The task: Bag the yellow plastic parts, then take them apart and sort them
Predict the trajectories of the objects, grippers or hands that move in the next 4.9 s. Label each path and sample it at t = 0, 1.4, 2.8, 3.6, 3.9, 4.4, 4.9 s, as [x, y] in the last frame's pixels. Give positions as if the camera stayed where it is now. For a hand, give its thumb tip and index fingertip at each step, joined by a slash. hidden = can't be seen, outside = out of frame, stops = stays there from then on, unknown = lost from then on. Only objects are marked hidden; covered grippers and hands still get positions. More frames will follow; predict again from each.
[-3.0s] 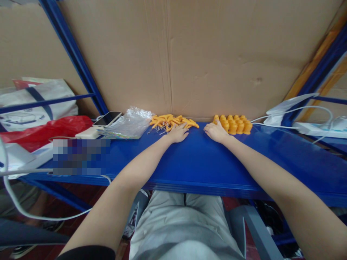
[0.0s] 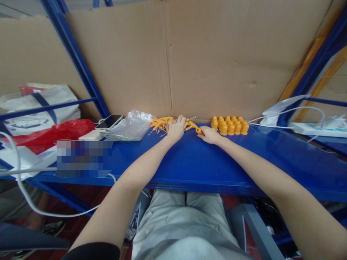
yellow T-handle corkscrew: [185, 121] [191, 125] [190, 124] [191, 125] [192, 125] [193, 129] [195, 128]
left hand: [181, 124]/[185, 121] [187, 127]/[188, 127] [188, 127]/[188, 127] [190, 127]/[189, 127] [190, 127]/[189, 127] [191, 130]/[190, 130] [193, 128]/[195, 126]
right hand: [198, 135]/[198, 132] [200, 128]/[198, 126] [201, 120]/[203, 125] [202, 117]/[205, 129] [204, 118]/[207, 130] [200, 120]/[201, 131] [194, 130]/[195, 131]

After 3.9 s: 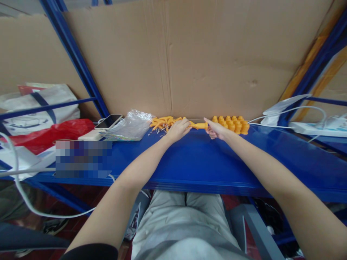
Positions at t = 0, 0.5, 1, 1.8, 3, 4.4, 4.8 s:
yellow T-handle corkscrew: [191, 125] [193, 129] [195, 128] [207, 106] [213, 110] stops
yellow plastic corkscrew cap: [202, 126] [201, 133] [200, 130] [208, 119] stops
yellow T-handle corkscrew: hidden hidden hidden [192, 126] [192, 126] [193, 130] [204, 136]
left hand: [190, 127]/[189, 127] [190, 130]/[190, 130] [193, 128]/[195, 125] [171, 118]/[175, 114] [175, 123]/[178, 123] [193, 136]/[192, 140] [200, 139]/[209, 137]
right hand: [204, 117]/[207, 129] [200, 120]/[201, 130] [194, 130]/[195, 130] [206, 113]/[207, 114] [211, 116]/[213, 115] [213, 127]/[212, 127] [209, 130]/[208, 126]

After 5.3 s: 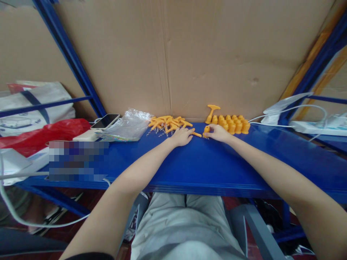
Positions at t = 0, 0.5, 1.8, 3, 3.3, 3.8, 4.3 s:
yellow T-handle corkscrew: [196, 134] [196, 134] [191, 127] stops
yellow plastic corkscrew cap: [207, 130] [216, 134] [205, 128] stops
left hand: [191, 135]/[194, 130] [189, 135]/[192, 133] [188, 129]/[189, 126] stops
right hand: [205, 133]/[205, 132] [214, 134]/[215, 134] [204, 130]/[199, 124] [203, 123]/[205, 130] [204, 124]/[206, 126] [205, 117]/[206, 129] [204, 128]/[203, 127]

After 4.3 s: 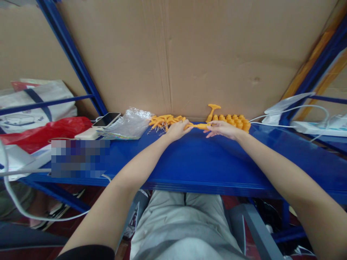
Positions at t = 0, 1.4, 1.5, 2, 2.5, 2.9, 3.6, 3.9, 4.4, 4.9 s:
right hand: [204, 127]/[203, 127] [203, 121]/[207, 129] [203, 121]/[207, 129] [206, 116]/[204, 131] [203, 124]/[204, 127] [202, 123]/[203, 128] [197, 134]/[197, 129] [202, 131]/[203, 125] [200, 126]/[203, 124] [200, 124]/[202, 126]

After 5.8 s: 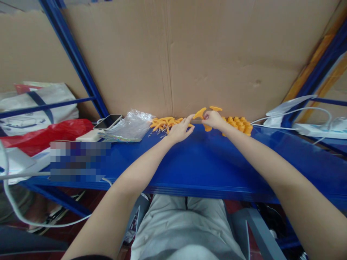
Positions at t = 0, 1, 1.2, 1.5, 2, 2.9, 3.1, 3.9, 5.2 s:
yellow plastic corkscrew cap: [208, 126] [203, 121] stops
yellow T-handle corkscrew: [190, 126] [190, 126] [190, 126] [190, 126] [190, 126] [188, 128] [190, 130] [190, 134] [189, 126]
yellow plastic corkscrew cap: hidden hidden hidden hidden [216, 125] [214, 127] [213, 127] [203, 134] [206, 128]
left hand: [192, 127]/[194, 115] [189, 129]/[191, 125] [189, 130]/[191, 126] [189, 130]/[191, 126] [187, 133]/[189, 132] [189, 135]/[188, 139] [192, 135]/[193, 138] [186, 134]/[189, 131] [185, 126]/[186, 124]
right hand: [202, 121]/[201, 121] [203, 115]/[203, 118] [203, 115]/[203, 118] [204, 115]/[203, 118] [208, 116]/[209, 119] [214, 126]/[214, 124] [214, 127]/[213, 125] [201, 138]/[203, 138] [206, 130]/[204, 127]

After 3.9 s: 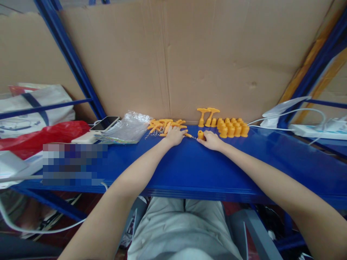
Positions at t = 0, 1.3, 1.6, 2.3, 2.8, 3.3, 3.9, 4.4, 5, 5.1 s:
yellow T-handle corkscrew: [188, 135] [187, 127] stops
yellow plastic corkscrew cap: [201, 135] [204, 129] [206, 127] [206, 128] [205, 128] stops
left hand: [184, 135]/[187, 132] [183, 127]/[184, 125] [182, 127]/[183, 126] [187, 131]/[190, 124] [186, 129]/[187, 125] [188, 130]/[187, 126] stops
right hand: [198, 139]/[201, 139] [203, 132]/[201, 128] [205, 130]/[204, 126] [205, 130]/[201, 126] [203, 131]/[201, 123] [203, 127]/[204, 130] [205, 128]/[205, 125] [204, 129]/[205, 127] stops

